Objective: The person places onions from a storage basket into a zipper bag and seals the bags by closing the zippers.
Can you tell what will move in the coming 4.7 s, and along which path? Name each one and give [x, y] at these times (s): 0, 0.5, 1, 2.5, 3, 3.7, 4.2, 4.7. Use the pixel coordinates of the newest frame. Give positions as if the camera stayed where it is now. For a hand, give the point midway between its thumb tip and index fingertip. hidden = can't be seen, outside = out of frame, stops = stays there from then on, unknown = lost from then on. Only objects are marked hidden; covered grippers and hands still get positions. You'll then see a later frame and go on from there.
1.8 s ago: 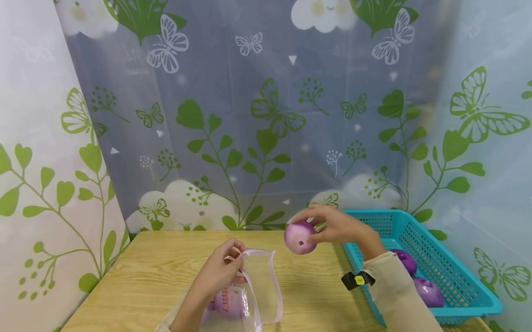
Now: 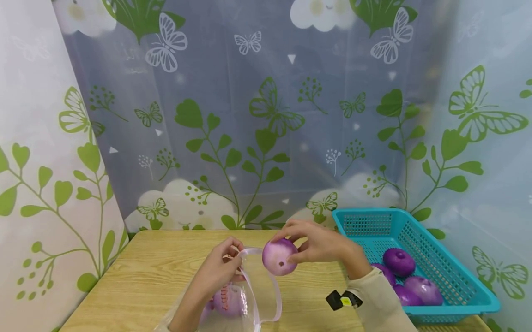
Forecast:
purple onion: [280, 256] [274, 262] [270, 268] [255, 292] stops
left hand: [246, 250] [245, 249] [244, 248] [239, 242] stops
right hand: [279, 247] [273, 254] [270, 259] [267, 250] [280, 243] [308, 241] [336, 239] [358, 241]

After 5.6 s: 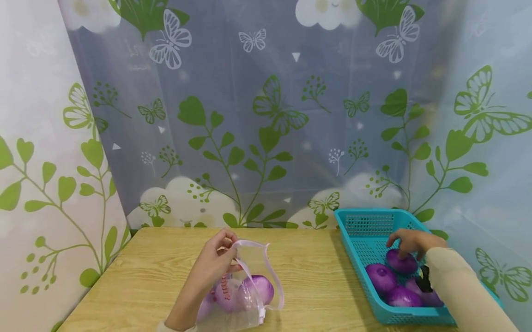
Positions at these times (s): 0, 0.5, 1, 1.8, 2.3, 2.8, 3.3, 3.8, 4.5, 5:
purple onion: [402, 261] [399, 261] [396, 261] [389, 258] [388, 256] [371, 255] [368, 254] [370, 248] [371, 239] [360, 231]
right hand: [387, 247] [382, 249] [378, 249] [373, 246] [379, 239] [369, 243] [357, 250] [361, 242] [363, 234] [351, 229]

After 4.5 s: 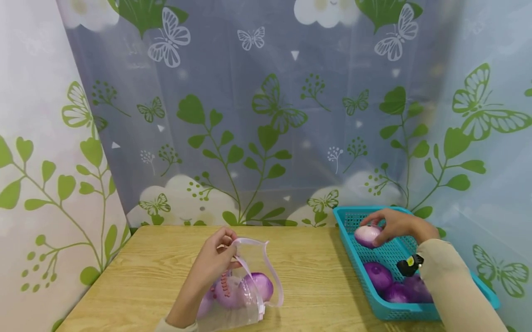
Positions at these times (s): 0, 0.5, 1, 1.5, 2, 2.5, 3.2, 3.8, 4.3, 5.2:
purple onion: [369, 236] [357, 228] [336, 228] [310, 238] [284, 256] [276, 266] [271, 265] [264, 260] [262, 261] [259, 259]
right hand: [362, 231] [349, 227] [329, 229] [306, 238] [282, 256] [275, 265] [270, 263] [264, 256] stops

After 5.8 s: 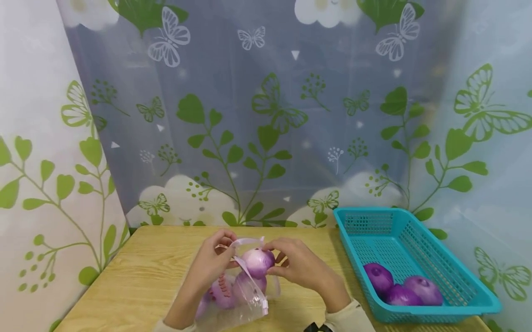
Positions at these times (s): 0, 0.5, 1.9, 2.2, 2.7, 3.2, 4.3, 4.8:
clear zipper bag: [236, 287] [236, 286] [234, 286] [235, 286] [234, 284] [226, 278] stops
purple onion: [249, 288] [249, 288] [249, 288] [249, 288] [249, 288] [243, 283] [237, 283] [237, 283]
purple onion: [258, 263] [255, 262] [233, 266] [233, 266] [233, 266] [222, 256] stops
left hand: [239, 240] [241, 241] [238, 238] [238, 238] [237, 237] [222, 231] stops
right hand: [264, 257] [263, 257] [253, 259] [252, 256] [257, 253] [290, 234] [355, 241] [365, 250]

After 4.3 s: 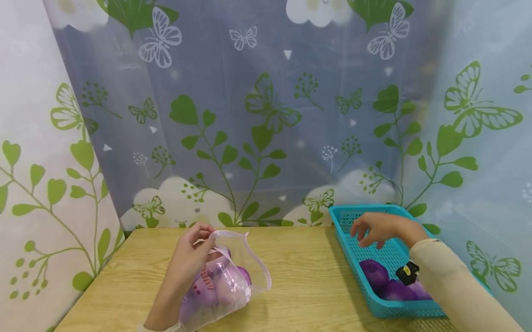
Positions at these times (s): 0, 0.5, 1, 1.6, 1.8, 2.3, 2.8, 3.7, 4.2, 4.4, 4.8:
purple onion: [234, 284] [234, 284] [234, 284] [234, 284] [234, 284] [234, 284] [234, 284] [234, 284] [234, 288] [233, 291] [231, 295]
purple onion: [374, 275] [374, 275] [374, 274] [374, 270] [373, 266] [368, 245] [350, 236] [312, 241] [292, 251] [286, 257] [268, 270]
left hand: [219, 232] [218, 232] [219, 232] [218, 232] [218, 232] [219, 232] [219, 232] [220, 232] [223, 236] [223, 240] [224, 243]
right hand: [351, 238] [361, 248] [361, 256] [361, 254] [361, 250] [358, 232] [343, 224] [308, 228] [289, 238] [282, 244] [266, 256]

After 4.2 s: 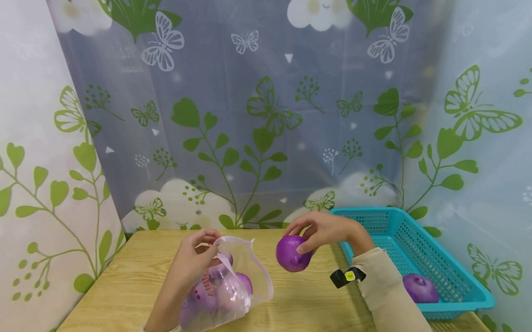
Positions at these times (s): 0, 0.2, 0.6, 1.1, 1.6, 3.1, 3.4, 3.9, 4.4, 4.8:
clear zipper bag: [225, 284] [225, 287] [221, 290] [219, 295] [218, 295] [212, 296] stops
purple onion: [235, 290] [235, 293] [232, 297] [225, 300] [215, 309] stops
purple onion: [293, 253] [287, 258] [270, 272] [266, 271] [249, 272] [215, 288] stops
left hand: [224, 238] [224, 242] [225, 245] [227, 255] [226, 250] stops
right hand: [290, 240] [284, 246] [267, 258] [263, 260] [247, 260] [234, 275] [235, 276] [241, 274] [272, 254] [300, 244]

